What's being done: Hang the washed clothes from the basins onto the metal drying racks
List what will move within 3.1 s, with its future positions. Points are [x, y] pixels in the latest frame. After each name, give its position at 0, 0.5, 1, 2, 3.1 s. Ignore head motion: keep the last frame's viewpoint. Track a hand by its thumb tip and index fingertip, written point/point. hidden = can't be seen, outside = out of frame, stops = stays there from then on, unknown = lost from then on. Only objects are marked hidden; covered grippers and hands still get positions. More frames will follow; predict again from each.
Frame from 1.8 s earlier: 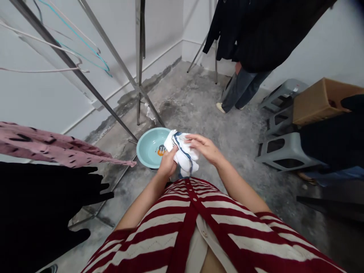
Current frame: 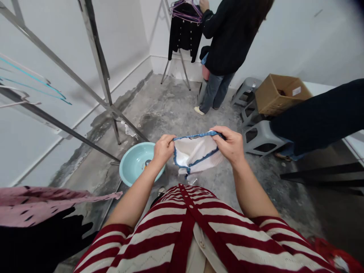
white top with blue trim: [196, 152] [191, 148] [148, 180] [54, 243] [78, 168]
white wire hanger: [16, 97] [16, 97] [16, 97] outside [126, 160]
left hand: [172, 142]/[178, 138] [160, 142]/[162, 141] [114, 172]/[113, 157] [42, 245]/[57, 234] [44, 142]/[46, 141]
right hand: [212, 134]/[207, 133] [213, 131]/[209, 130] [171, 189]/[174, 191] outside [154, 153]/[153, 149]

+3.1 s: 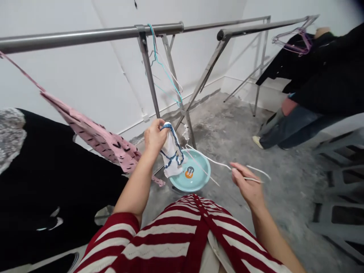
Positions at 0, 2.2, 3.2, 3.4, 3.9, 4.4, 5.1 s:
white top with blue trim: [172, 150] [208, 167] [199, 165] [197, 167] [206, 165] [208, 165] [211, 158]
white wire hanger: [219, 167] hidden [215, 141] [220, 148] [217, 143] [239, 146] [245, 135]
left hand: [166, 125]/[165, 124] [209, 165]/[217, 160] [173, 150]/[178, 147] [182, 153]/[188, 150] [175, 153]/[181, 147] [196, 159]/[197, 155] [180, 151]/[184, 146]
right hand: [234, 171]/[231, 166] [202, 172]/[204, 158] [231, 166]/[225, 163] [237, 161]/[234, 160] [241, 156]/[240, 154] [239, 154]/[237, 153] [246, 160]/[246, 151]

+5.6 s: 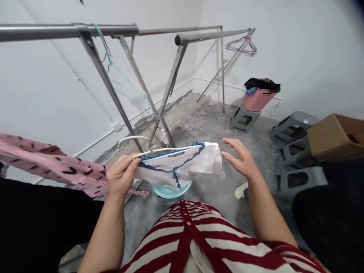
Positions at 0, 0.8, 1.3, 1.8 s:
white top with blue trim: [176, 167] [189, 169] [171, 175] [117, 165]
white wire hanger: [159, 151] [197, 149] [169, 156] [81, 111]
left hand: [139, 160]/[142, 155] [130, 165]/[132, 165] [136, 153]/[141, 148] [129, 212]/[135, 204]
right hand: [220, 153]/[219, 142] [224, 157]/[221, 157] [197, 169]/[199, 170] [120, 141]/[130, 140]

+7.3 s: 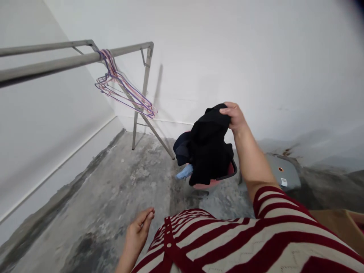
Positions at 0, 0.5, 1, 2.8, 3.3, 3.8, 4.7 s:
black buttoned cardigan: [210, 146] [160, 132] outside hidden hidden outside outside
purple wire hanger: [122, 89] [122, 89] [122, 89] [122, 89] [112, 98] [126, 140] [88, 258]
left hand: [152, 214]/[153, 211] [112, 180]/[102, 161] outside/[9, 267] unknown

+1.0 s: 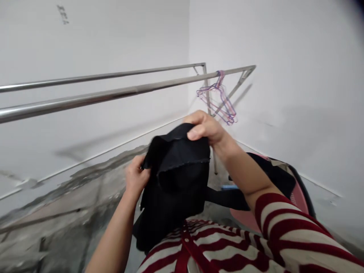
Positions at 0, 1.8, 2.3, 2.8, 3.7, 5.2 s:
black buttoned cardigan: [173, 182] hidden hidden [137, 203] [118, 185] [128, 208]
purple wire hanger: [216, 99] [216, 99] [209, 100] [201, 131] [160, 185] [153, 171]
right hand: [184, 137]/[182, 138] [208, 123]/[210, 117] [218, 100]/[221, 97] [204, 148]/[206, 146] [154, 176]/[153, 177] [141, 199]/[143, 187]

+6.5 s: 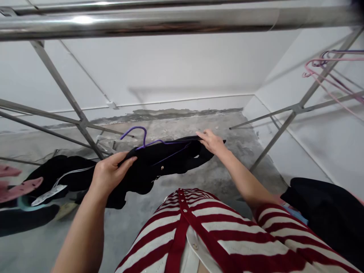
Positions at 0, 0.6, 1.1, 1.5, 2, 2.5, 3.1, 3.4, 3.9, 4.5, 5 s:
black buttoned cardigan: [159, 165] [162, 164] [149, 161] [149, 172] [139, 171] [136, 170] [118, 175] [92, 179] outside outside outside
purple wire hanger: [149, 148] [152, 148] [118, 158] [110, 164] [116, 160] [118, 153] [94, 156] [26, 149] outside outside outside
left hand: [134, 158]/[133, 155] [143, 159]/[143, 154] [105, 171]/[104, 167] [102, 173]/[102, 170] [99, 177]/[94, 167] [57, 184]/[64, 178] [81, 156]/[88, 152] [75, 174]/[62, 165] [75, 225]/[86, 216] [49, 246]/[67, 234] [88, 225]/[98, 220]
right hand: [201, 140]/[197, 133] [181, 154]/[181, 148] [199, 131]/[196, 127] [189, 146]/[185, 137] [166, 149]/[167, 150] [155, 151]/[158, 152] [136, 170]/[144, 167] [80, 169]/[95, 164] outside outside [125, 204]/[128, 201]

